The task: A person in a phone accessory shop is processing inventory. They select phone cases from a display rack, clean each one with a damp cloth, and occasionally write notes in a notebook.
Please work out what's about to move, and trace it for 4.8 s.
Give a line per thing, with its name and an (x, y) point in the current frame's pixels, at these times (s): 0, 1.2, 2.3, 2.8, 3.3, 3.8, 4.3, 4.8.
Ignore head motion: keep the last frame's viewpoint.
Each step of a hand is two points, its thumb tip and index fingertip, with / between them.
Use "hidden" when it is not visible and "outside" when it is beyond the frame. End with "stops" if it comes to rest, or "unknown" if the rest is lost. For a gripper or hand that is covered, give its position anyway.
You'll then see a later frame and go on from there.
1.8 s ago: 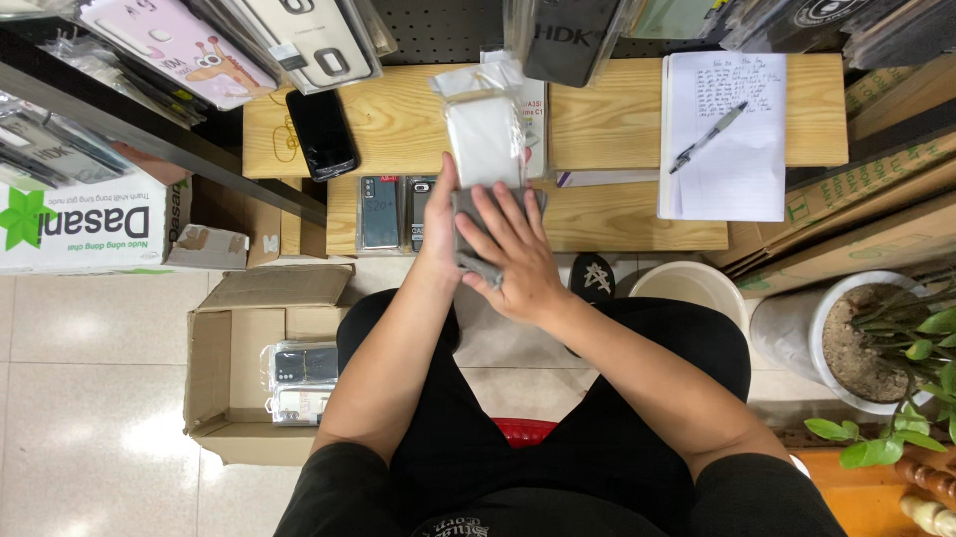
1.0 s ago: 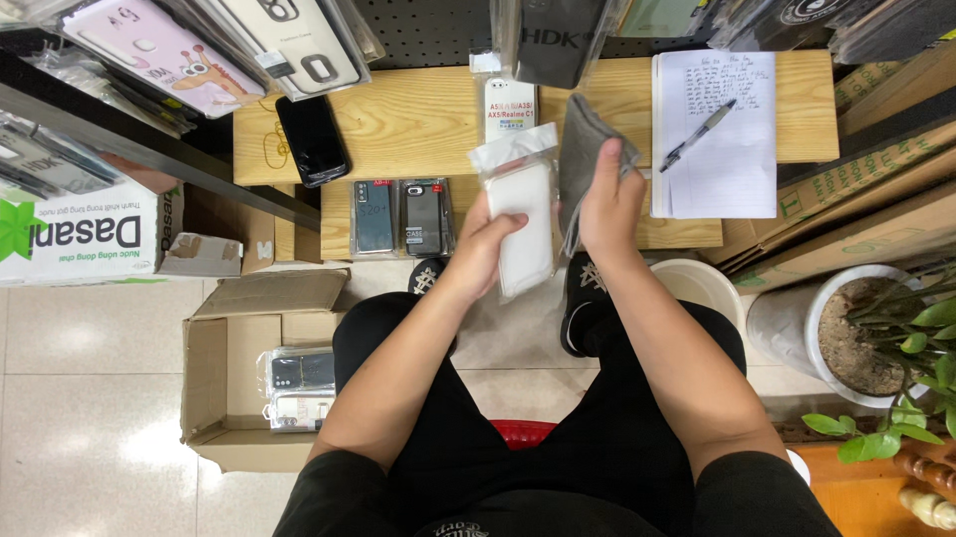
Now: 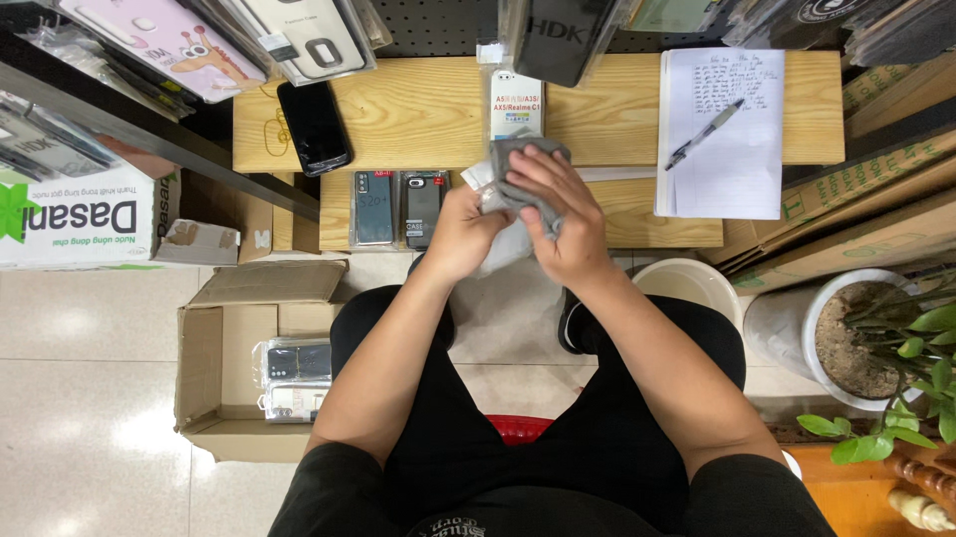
gray cleaning cloth: (523, 179) (514, 195) (529, 190) (549, 176) (592, 160) (524, 181) (542, 181) (570, 188)
clear phone case in plastic sleeve: (505, 224) (511, 268) (501, 223) (527, 246) (522, 235) (518, 247) (521, 242) (509, 223)
left hand: (506, 219)/(524, 200) (525, 235)/(529, 202) (505, 206)/(518, 164) (529, 231)/(532, 167) (532, 219)/(528, 184) (526, 221)/(525, 186) (517, 219)/(520, 186) (506, 200)/(505, 156)
right hand: (524, 214)/(508, 180) (500, 270)/(475, 213) (533, 215)/(514, 182) (560, 173)/(534, 205) (597, 179)/(583, 137) (526, 218)/(505, 187) (550, 204)/(523, 188) (596, 178)/(572, 188)

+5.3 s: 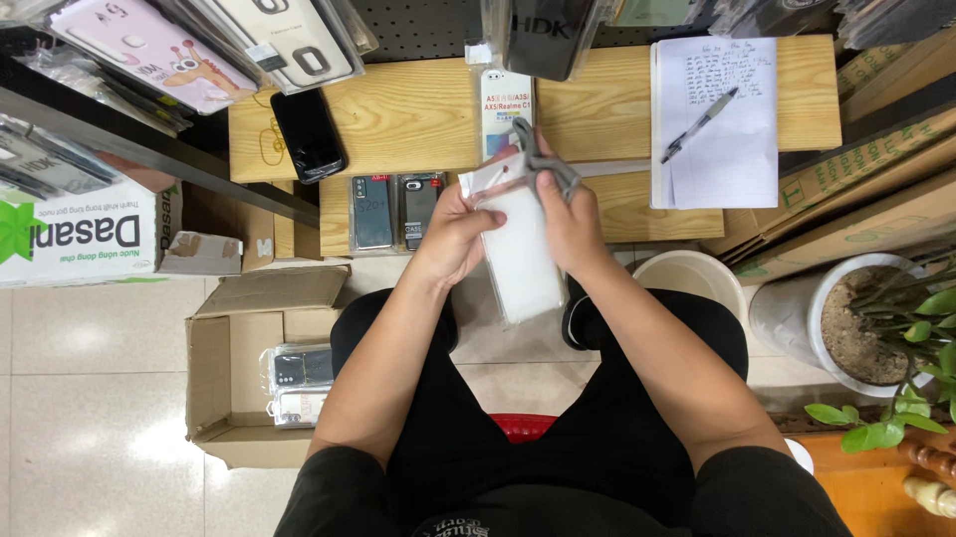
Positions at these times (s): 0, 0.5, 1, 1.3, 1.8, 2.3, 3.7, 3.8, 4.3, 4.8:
gray cleaning cloth: (544, 161) (559, 174) (523, 201) (569, 169) (539, 232) (513, 233) (561, 169) (566, 166) (522, 212) (535, 202)
clear phone case in plastic sleeve: (517, 243) (490, 205) (478, 189) (513, 219) (462, 174) (437, 156) (453, 149) (468, 153) (445, 145) (461, 152)
left hand: (515, 219)/(519, 175) (469, 168)/(470, 144) (460, 149)/(468, 161) (516, 177)/(511, 193) (437, 150)/(444, 148) (416, 145)/(434, 116) (466, 160)/(451, 146) (485, 166)/(472, 152) (463, 159)/(454, 150) (477, 160)/(467, 157)
right hand: (541, 177)/(532, 148) (580, 170)/(587, 177) (523, 219)/(498, 182) (581, 161)/(558, 157) (502, 192)/(505, 218) (511, 205)/(516, 227) (589, 168)/(592, 171) (578, 161)/(575, 144) (544, 199)/(529, 163) (540, 197)/(534, 157)

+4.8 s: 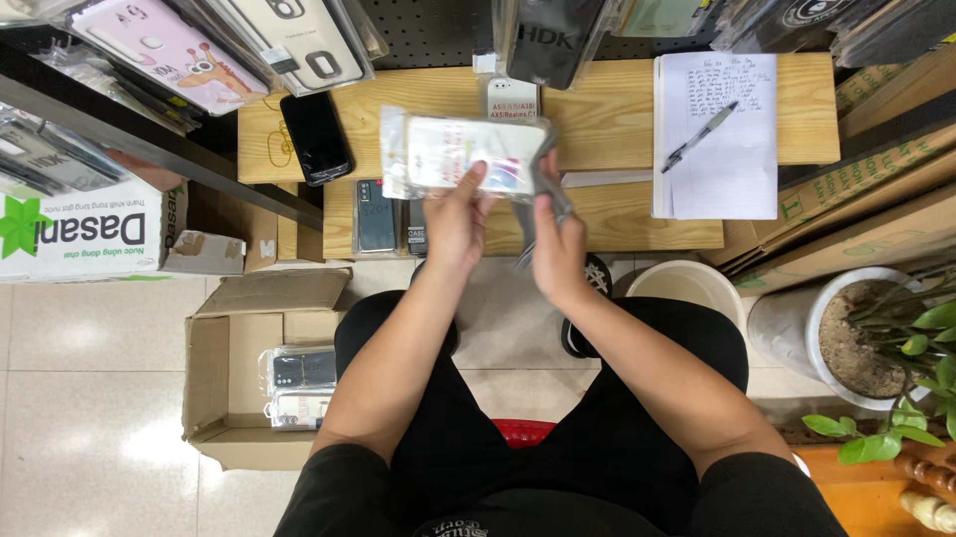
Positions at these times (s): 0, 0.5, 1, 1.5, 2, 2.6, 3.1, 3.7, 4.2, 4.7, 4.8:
gray cleaning cloth: (541, 206) (500, 249) (517, 231) (521, 221) (526, 212) (534, 203) (520, 196) (511, 186) (505, 189) (508, 198) (512, 197)
clear phone case in plastic sleeve: (469, 155) (434, 131) (509, 128) (517, 120) (513, 118) stops
left hand: (484, 164)/(474, 161) (447, 153)/(437, 142) (518, 168)/(487, 128) (521, 175)/(497, 143) (521, 174)/(493, 141) (519, 171)/(505, 149) (520, 196)/(500, 159) (496, 191)/(487, 164) (498, 193)/(499, 173) stops
right hand: (545, 201)/(540, 162) (514, 207)/(499, 223) (529, 168)/(535, 191) (534, 162)/(527, 181) (531, 152)/(535, 171) (547, 163)/(541, 174) (543, 173)/(540, 167) (542, 196)/(550, 184) (538, 215)/(536, 195) (558, 198)/(550, 189) (563, 193)/(564, 174)

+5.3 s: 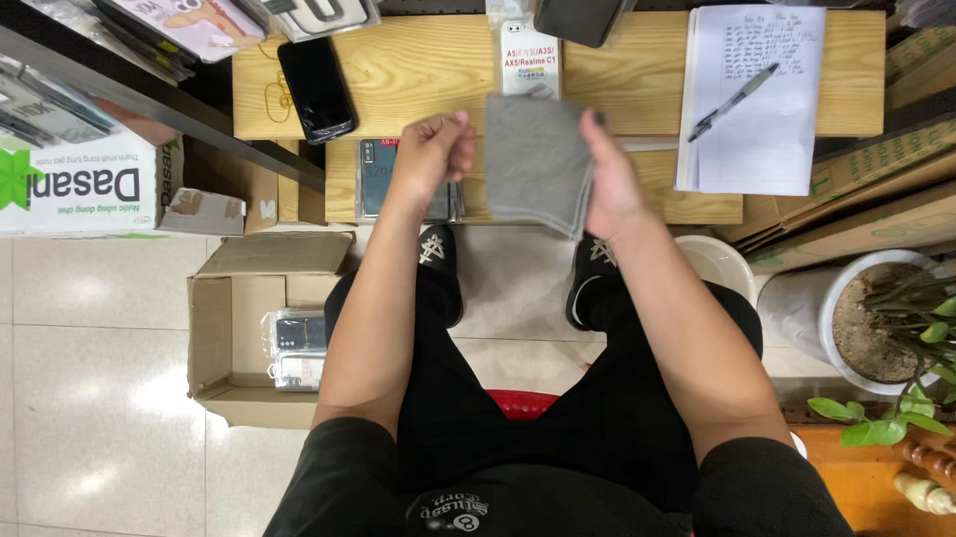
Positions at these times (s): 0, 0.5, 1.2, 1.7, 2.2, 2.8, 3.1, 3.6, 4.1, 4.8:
gray cleaning cloth: (538, 164) (585, 132) (589, 131) (585, 132) (582, 135) (581, 135) (577, 135) (572, 139) (565, 142) (617, 93)
black phone case in plastic sleeve: (453, 194) (453, 194) (454, 142) (465, 135) (472, 138) (472, 143) (473, 141) (479, 140) (499, 145) (558, 179)
left hand: (465, 121)/(472, 141) (447, 218)/(416, 190) (447, 216)/(397, 183) (434, 199)/(393, 171) (444, 210)/(415, 189) (449, 196)/(425, 204) (448, 196)/(426, 199) (455, 197)/(434, 199) (467, 199)/(462, 201) (498, 209)/(485, 205)
right hand: (580, 109)/(538, 117) (640, 98)/(612, 106) (640, 97)/(617, 106) (631, 95)/(609, 106) (627, 98)/(619, 115) (626, 97)/(617, 117) (622, 98)/(612, 117) (614, 105)/(605, 122) (606, 107)/(600, 127) (654, 67)/(655, 117)

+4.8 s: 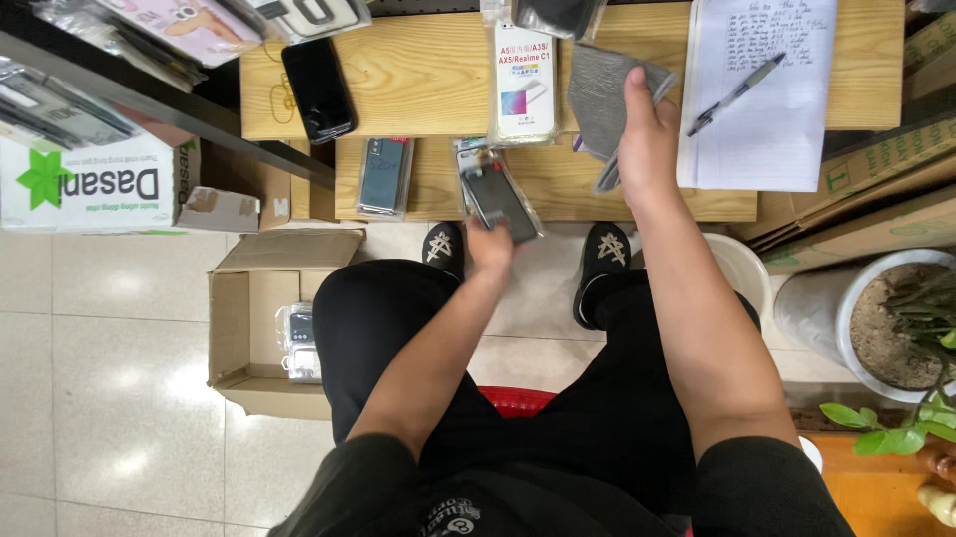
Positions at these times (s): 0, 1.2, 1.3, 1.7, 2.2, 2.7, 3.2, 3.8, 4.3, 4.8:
gray cleaning cloth: (605, 101) (552, 144) (537, 150) (490, 202) (580, 176) (562, 160) (500, 216) (569, 204) (531, 175) (523, 187)
black phone case in plastic sleeve: (499, 200) (533, 214) (521, 211) (485, 139) (482, 154) (540, 226) (483, 155) (493, 172) (524, 216) (524, 231)
left hand: (505, 218)/(492, 215) (522, 236)/(558, 172) (497, 197)/(534, 170) (432, 153)/(491, 141) (461, 154)/(470, 119) (509, 190)/(578, 179) (432, 160)/(499, 155) (492, 151)/(492, 117) (526, 187)/(542, 162) (535, 231)/(547, 194)
right hand: (639, 73)/(645, 123) (509, 211)/(518, 147) (489, 218)/(498, 155) (467, 255)/(448, 215) (628, 194)/(609, 170) (514, 221)/(521, 154) (458, 282)/(446, 228) (598, 177)/(585, 172) (535, 231)/(507, 176) (512, 248)/(491, 199)

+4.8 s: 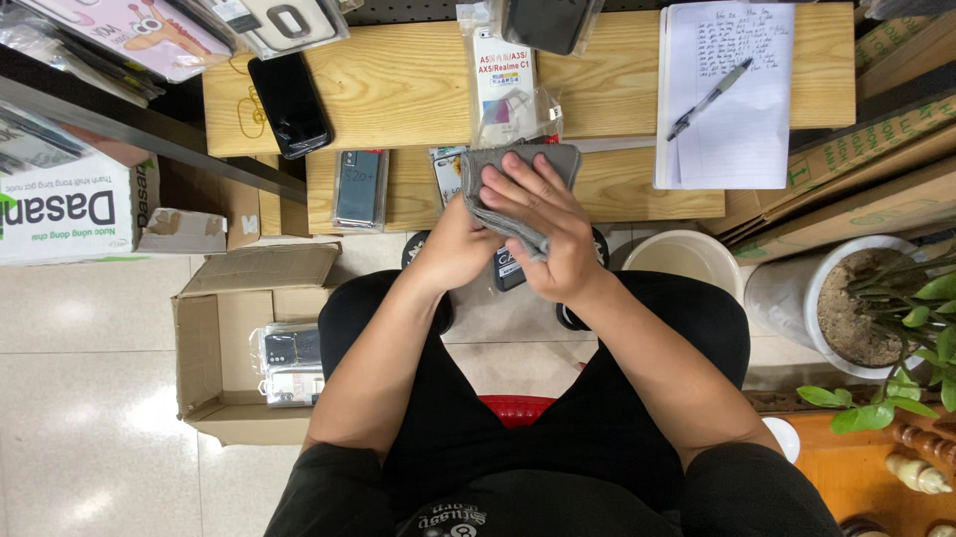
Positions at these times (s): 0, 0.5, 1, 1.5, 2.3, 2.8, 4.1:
gray cleaning cloth: (515, 186) (529, 173) (589, 153) (548, 184) (572, 152) (517, 201) (523, 208)
black phone case in plastic sleeve: (512, 231) (502, 209) (491, 181) (488, 174) (513, 173) (412, 124) (435, 142)
left hand: (523, 231)/(535, 193) (509, 218)/(508, 176) (490, 188)/(481, 145) (486, 187)/(467, 147) (519, 189)/(513, 154) (395, 144)/(352, 105) (458, 169)/(444, 156)
right hand: (506, 249)/(482, 198) (533, 220)/(516, 167) (625, 157)/(617, 149) (530, 181)/(508, 212) (569, 169)/(569, 145) (515, 198)/(502, 204) (531, 216)/(511, 212)

